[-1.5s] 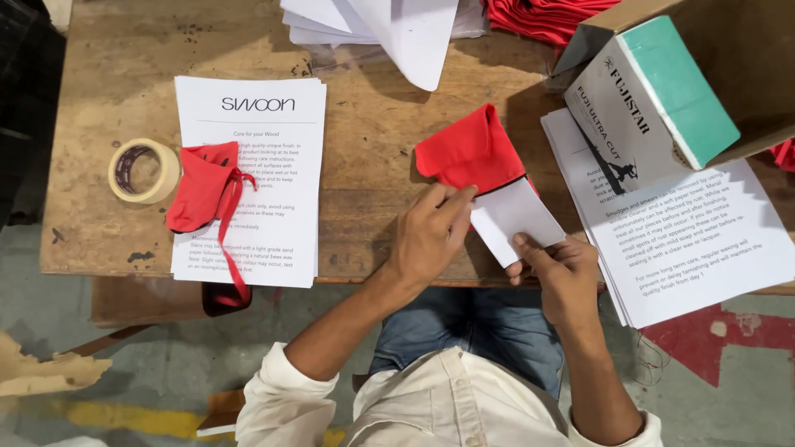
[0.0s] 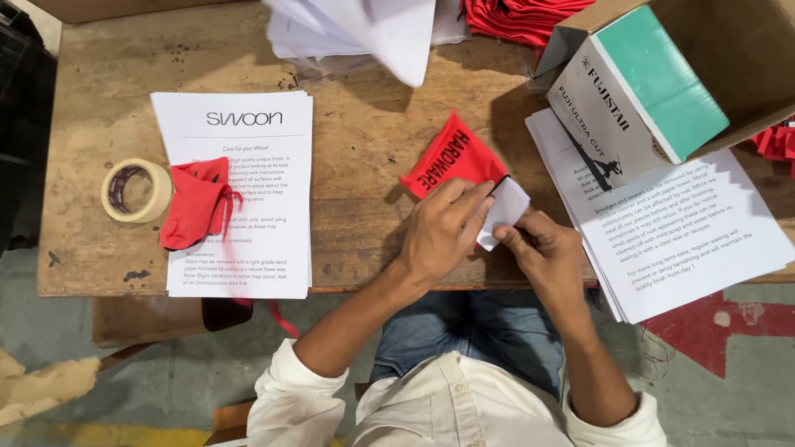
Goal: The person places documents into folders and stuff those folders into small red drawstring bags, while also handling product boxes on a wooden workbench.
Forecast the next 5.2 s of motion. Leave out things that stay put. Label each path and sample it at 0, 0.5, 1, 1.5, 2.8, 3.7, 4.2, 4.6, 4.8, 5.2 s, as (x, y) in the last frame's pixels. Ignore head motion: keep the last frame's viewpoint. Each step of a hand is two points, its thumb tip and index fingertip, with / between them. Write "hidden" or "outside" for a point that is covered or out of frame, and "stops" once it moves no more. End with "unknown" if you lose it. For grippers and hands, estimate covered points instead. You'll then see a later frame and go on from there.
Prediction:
red HARDWARE drawstring bag: (455, 164) (443, 154) (440, 156) (438, 154) (429, 169) outside outside outside outside outside
folded white paper: (502, 209) (488, 197) (495, 190) (494, 191) hidden hidden hidden hidden hidden hidden
left hand: (488, 202)/(488, 183) (468, 206)/(470, 180) (477, 209)/(481, 186) (475, 209)/(476, 185) (464, 216)/(464, 158) (784, 215)/outside outside outside outside outside
right hand: (491, 233)/(496, 224) (489, 218)/(496, 207) (488, 208)/(491, 203) (489, 211)/(487, 205) (468, 179)/(481, 170) outside outside outside outside outside

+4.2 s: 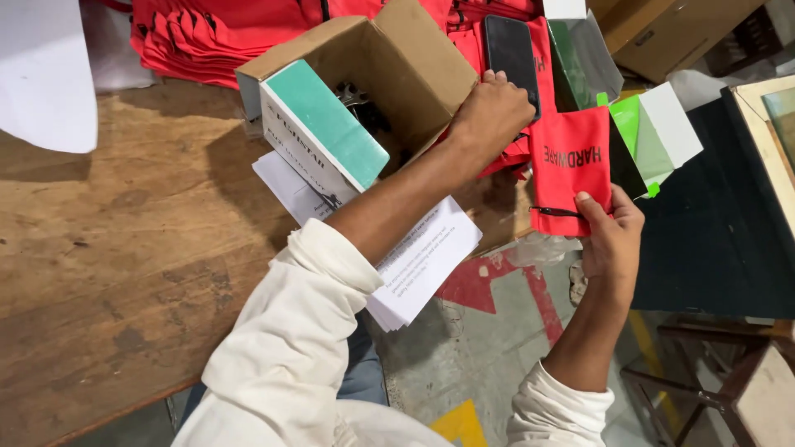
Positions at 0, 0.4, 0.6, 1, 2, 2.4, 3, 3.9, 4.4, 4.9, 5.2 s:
red HARDWARE drawstring bag: (570, 168) (544, 128) (530, 107) (495, 73) (495, 73) (495, 73) hidden hidden hidden hidden hidden
black smartphone: (511, 62) (510, 68) (510, 66) (502, 49) (502, 49) (502, 49) hidden hidden hidden hidden hidden
left hand: (501, 112)/(498, 111) (504, 106)/(504, 105) (513, 102)/(509, 100) (506, 109)/(502, 89) unknown
right hand: (582, 192)/(584, 180) (554, 138)/(555, 131) (545, 102)/(545, 96) (558, 116)/(605, 82) outside unknown

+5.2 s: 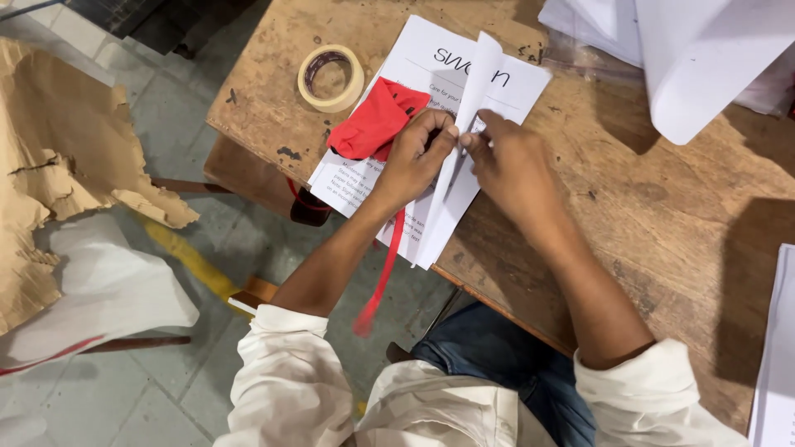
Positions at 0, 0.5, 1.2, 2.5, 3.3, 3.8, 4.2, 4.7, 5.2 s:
Swoon wood care sheet: (422, 139) (438, 137) (470, 167) (623, 264) (624, 266) (635, 274) (650, 285) stops
left hand: (454, 130)/(450, 136) (415, 151)/(415, 134) (406, 135)/(396, 107) (573, 264)/(553, 247) (562, 264)/(579, 212) (627, 233)/(692, 185) outside outside (737, 292)/outside
right hand: (481, 141)/(483, 120) (464, 149)/(479, 139) (525, 155)/(515, 133) (630, 248)/(773, 208) (589, 192)/(615, 160) (553, 213)/(573, 164) (518, 226)/(566, 184) (546, 295)/(533, 255) (652, 400)/(663, 372)

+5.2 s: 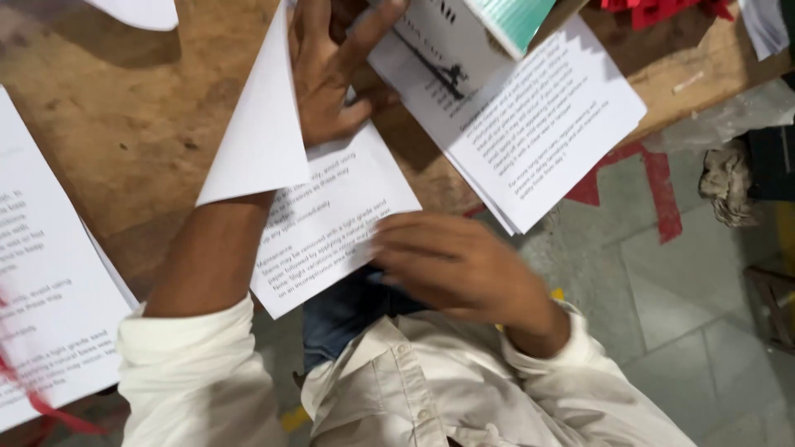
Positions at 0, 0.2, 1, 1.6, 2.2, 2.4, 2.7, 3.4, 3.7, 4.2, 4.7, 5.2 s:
Swoon metal finish care sheet: (515, 112) (515, 112) (515, 112) (515, 112) (515, 112) (515, 112) (515, 112) (515, 112) (531, 118) (534, 117) (537, 112) (563, 116)
left hand: (395, 101)/(400, 11) (393, 93)/(413, 27) (395, 96)/(399, 32) (396, 94)/(403, 30) (394, 87)/(396, 31) (400, 85)/(405, 25) (396, 87)/(405, 30) (398, 89)/(406, 31) (402, 90)/(411, 27) (404, 93)/(440, 34) (409, 72)/(440, 55) (432, 155)/(479, 113)
right hand: (396, 277)/(378, 252) (492, 259)/(502, 204) (504, 235)/(526, 175) (510, 233)/(530, 173) (518, 232)/(541, 179) (523, 234)/(544, 181) (538, 231)/(549, 180) (526, 230)/(540, 190) (530, 220)/(531, 210) (599, 177)/(599, 177) (540, 201)/(542, 191) (571, 197)/(574, 200)

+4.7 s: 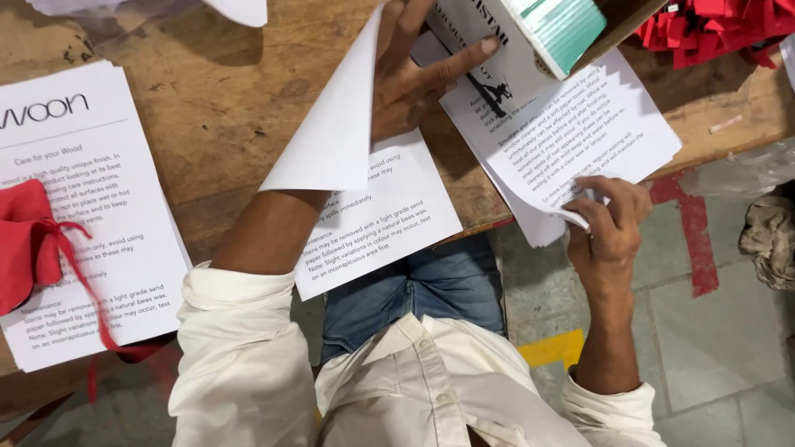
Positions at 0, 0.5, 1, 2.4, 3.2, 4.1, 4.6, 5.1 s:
Swoon metal finish care sheet: (565, 124) (587, 127) (594, 161) (407, 239) (435, 186) (468, 163) (461, 140) (400, 160)
left hand: (446, 84)/(476, 66) (463, 159)/(510, 120) (459, 159)/(510, 123) (418, 87)/(451, 60) (391, 127)/(417, 63) (336, 135)/(309, 75) (287, 150)/(257, 110) (290, 155)/(263, 127)
right hand: (565, 212)/(567, 201) (596, 204)/(599, 209) (652, 268)/(655, 265) (323, 291)/(312, 277) (306, 179)/(312, 190) (377, 132)/(370, 106) (366, 141)/(341, 116) (322, 108)/(295, 103)

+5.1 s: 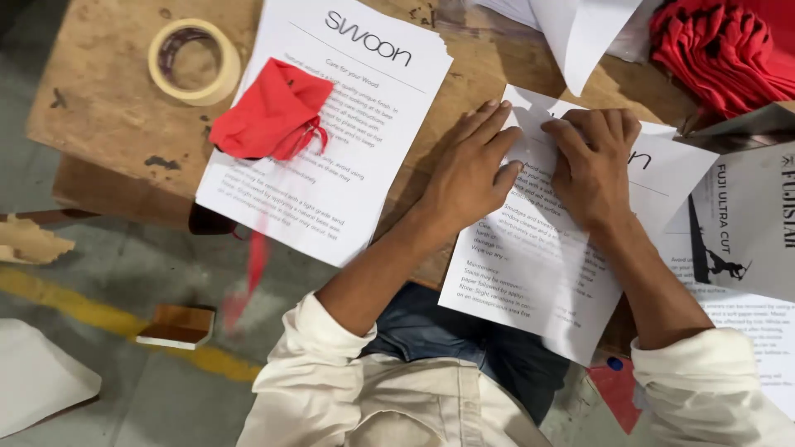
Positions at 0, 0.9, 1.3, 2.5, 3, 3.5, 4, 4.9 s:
Swoon metal finish care sheet: (581, 230) (563, 211) (560, 210) (550, 204) (552, 204) (557, 212) (572, 213) (566, 236)
left hand: (518, 166)/(517, 129) (529, 185)/(502, 115) (527, 191)/(506, 121) (534, 185)/(515, 116) (541, 190)/(515, 113) (538, 193)/(515, 114) (533, 199)/(524, 139) (633, 179)/(666, 137)
right hand: (565, 149)/(551, 130) (535, 111)/(532, 94) (533, 109)/(530, 94) (549, 106)/(542, 106) (570, 114)/(561, 128) (563, 118)/(553, 129) (563, 136)/(551, 117) (495, 211)/(523, 141)

